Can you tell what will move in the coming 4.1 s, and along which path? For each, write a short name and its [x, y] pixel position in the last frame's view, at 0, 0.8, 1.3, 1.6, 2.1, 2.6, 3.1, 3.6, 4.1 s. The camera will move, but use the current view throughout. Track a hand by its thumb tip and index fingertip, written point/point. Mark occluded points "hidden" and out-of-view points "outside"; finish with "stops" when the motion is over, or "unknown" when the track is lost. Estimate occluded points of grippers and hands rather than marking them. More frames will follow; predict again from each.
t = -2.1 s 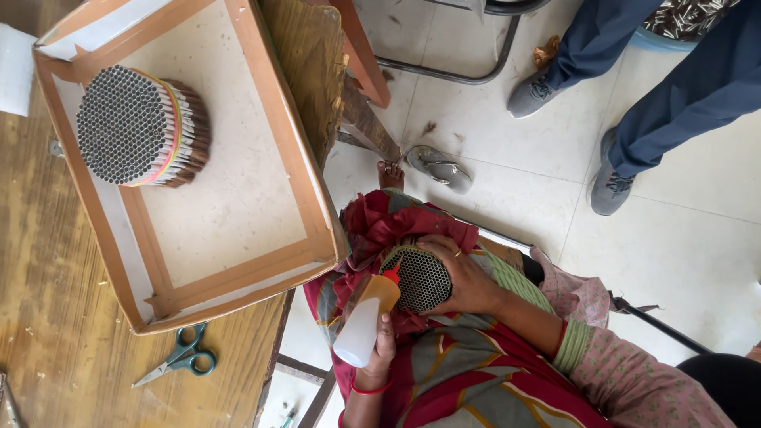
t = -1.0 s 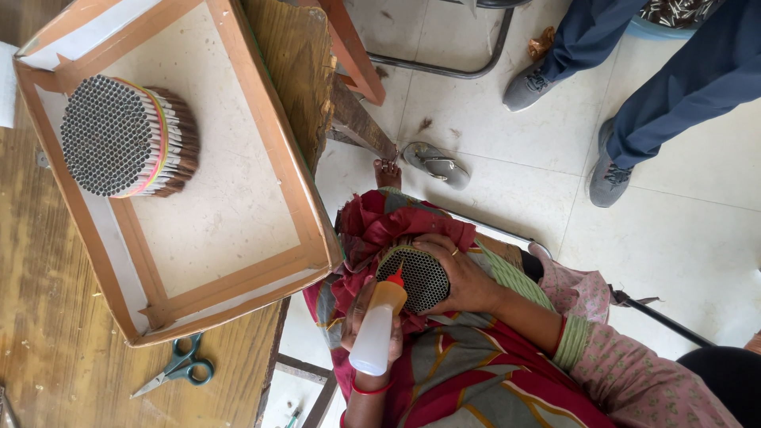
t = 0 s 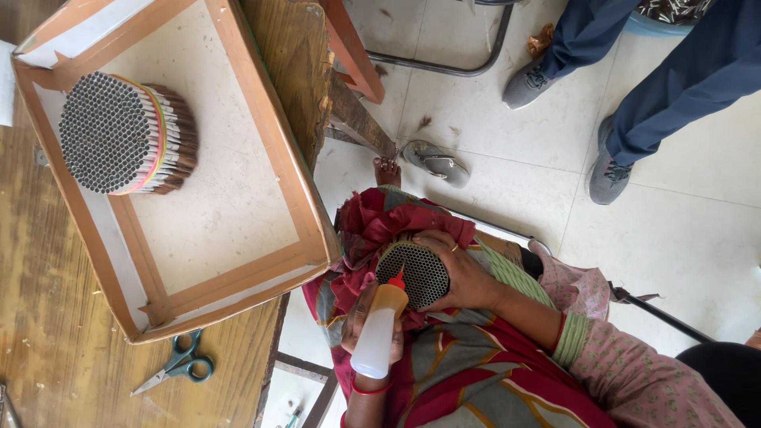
plastic squeeze bottle with red nozzle: [379, 329] [385, 329] [385, 330] [386, 332] [390, 333] [391, 335] [392, 338] stops
left hand: [399, 314]/[370, 284] [401, 312]/[389, 295] [403, 316]/[393, 298] [403, 319]/[392, 300] [404, 315]/[383, 293] [405, 318]/[387, 296] [408, 323]/[393, 304] [410, 326]/[396, 309] [412, 326]/[391, 305]

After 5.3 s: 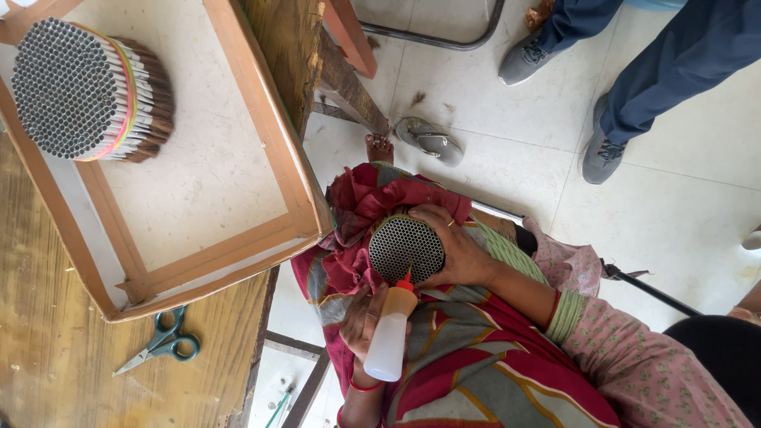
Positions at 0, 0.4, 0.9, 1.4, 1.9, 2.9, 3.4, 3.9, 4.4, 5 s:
left hand: [412, 317]/[383, 289] [410, 321]/[386, 295] [409, 324]/[386, 296] [413, 322]/[386, 294] [412, 308]/[392, 284] [405, 328]/[392, 307] [419, 317]/[390, 293] stops

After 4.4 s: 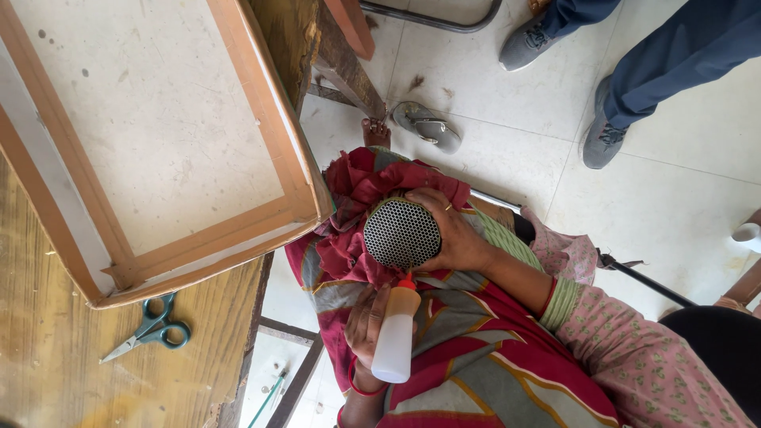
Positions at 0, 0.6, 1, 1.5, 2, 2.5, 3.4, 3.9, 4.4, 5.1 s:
plastic squeeze bottle with red nozzle: [396, 332] [398, 335] [400, 330] [401, 331] [402, 334] [407, 333] [364, 320] [358, 282] [367, 293] [370, 291]
left hand: [414, 315]/[386, 290] [417, 317]/[385, 290] [419, 314]/[387, 285] [418, 313]/[392, 289] [421, 317]/[388, 288] [425, 313]/[396, 287] [385, 310]/[369, 282] [378, 271]/[365, 254] [386, 276]/[367, 253] [389, 275]/[367, 252]

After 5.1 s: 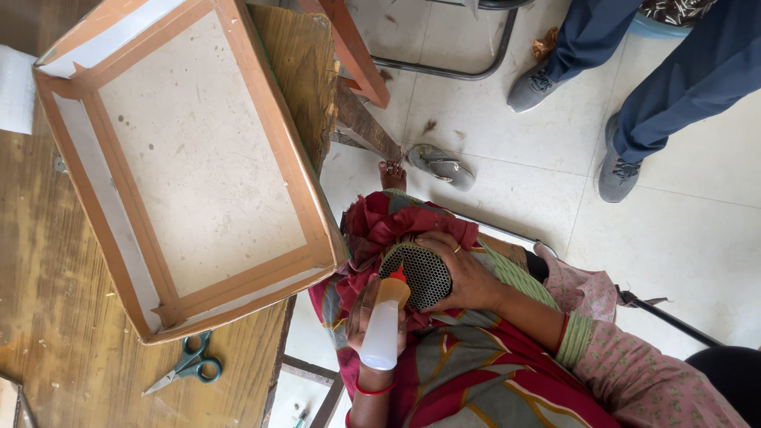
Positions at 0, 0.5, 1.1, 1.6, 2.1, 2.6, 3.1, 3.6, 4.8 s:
plastic squeeze bottle with red nozzle: [385, 321] [388, 324] [389, 327] [390, 329] [393, 331] [395, 333] [396, 337] [395, 340] [398, 345]
left hand: [403, 306]/[383, 284] [403, 306]/[380, 284] [404, 309]/[380, 286] [404, 310]/[383, 288] [406, 313]/[394, 297] [407, 314]/[383, 293] [416, 323]/[396, 302] [416, 325]/[391, 300] [417, 331]/[391, 302]

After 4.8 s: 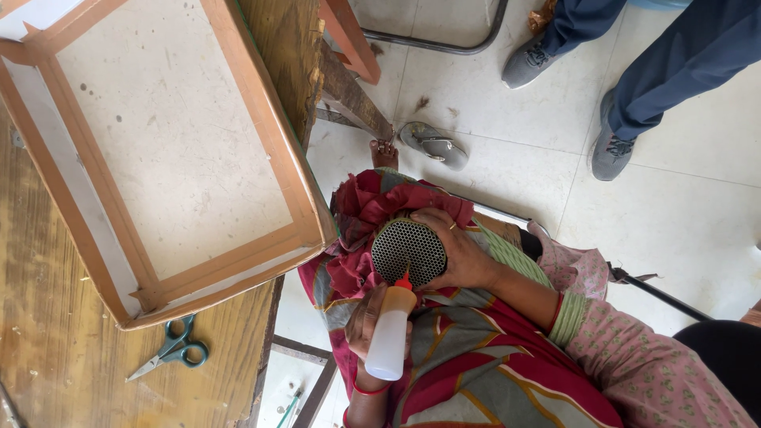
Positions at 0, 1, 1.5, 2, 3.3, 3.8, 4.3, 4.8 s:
plastic squeeze bottle with red nozzle: [391, 331] [390, 335] [390, 338] [393, 340] [390, 346] [394, 342] [398, 345] [399, 349]
left hand: [411, 316]/[383, 288] [409, 323]/[383, 293] [410, 325]/[384, 297] [410, 324]/[386, 294] [405, 329]/[386, 304] [407, 324]/[388, 307] [412, 328]/[390, 306] [413, 331]/[395, 314]

